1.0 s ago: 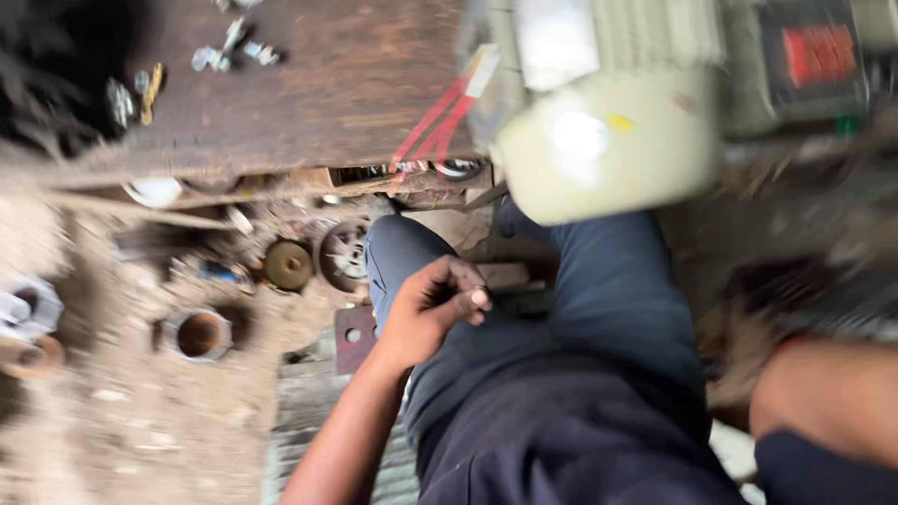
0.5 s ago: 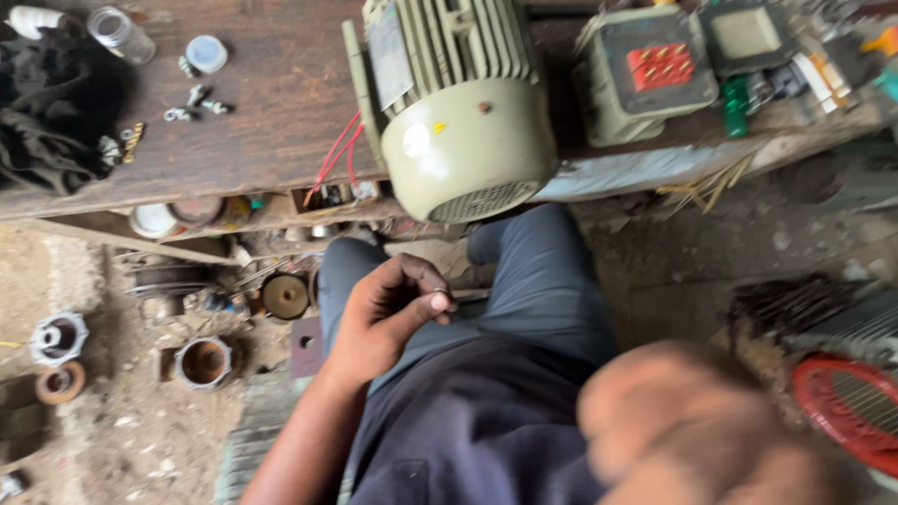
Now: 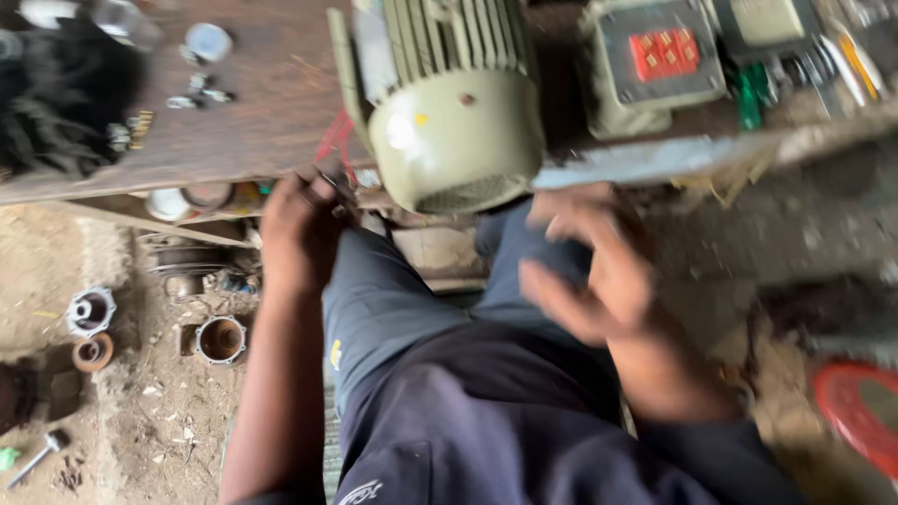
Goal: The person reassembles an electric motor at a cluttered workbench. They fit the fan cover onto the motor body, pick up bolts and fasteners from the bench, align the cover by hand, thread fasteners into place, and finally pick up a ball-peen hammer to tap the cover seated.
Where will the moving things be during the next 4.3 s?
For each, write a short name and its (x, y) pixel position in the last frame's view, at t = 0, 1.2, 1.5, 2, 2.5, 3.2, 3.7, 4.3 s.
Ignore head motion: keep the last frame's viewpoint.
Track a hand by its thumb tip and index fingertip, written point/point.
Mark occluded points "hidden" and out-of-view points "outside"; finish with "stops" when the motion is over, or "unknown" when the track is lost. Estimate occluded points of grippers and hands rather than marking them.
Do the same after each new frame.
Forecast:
pale green electric motor: (446, 81) (446, 81) (446, 81) (449, 69) (424, 88) (413, 67) stops
left hand: (319, 191)/(332, 179) (191, 107)/(178, 94) (316, 32)/(303, 14) (326, 14)/(355, 46) (284, 135)/(310, 132) (326, 138)/(328, 144) (330, 127)/(352, 123) (334, 186)/(357, 198)
right hand: (532, 284)/(549, 256) (531, 222)/(548, 186) (525, 225)/(579, 167) (492, 191)/(555, 148) (528, 140)/(532, 112) (445, 183)/(456, 149) (398, 142)/(422, 118) (415, 149)/(439, 132)

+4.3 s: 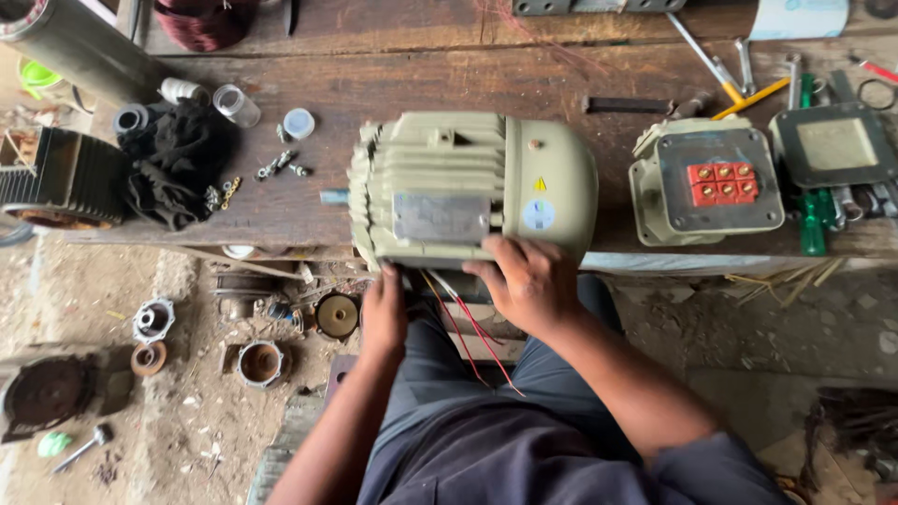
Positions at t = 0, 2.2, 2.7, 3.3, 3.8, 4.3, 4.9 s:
pale green electric motor: (474, 194) hidden hidden (493, 150) (493, 141) (494, 149) (481, 152)
steel ball-peen hammer: (690, 108) (690, 108) (690, 108) (690, 108) (690, 108) (714, 103) outside

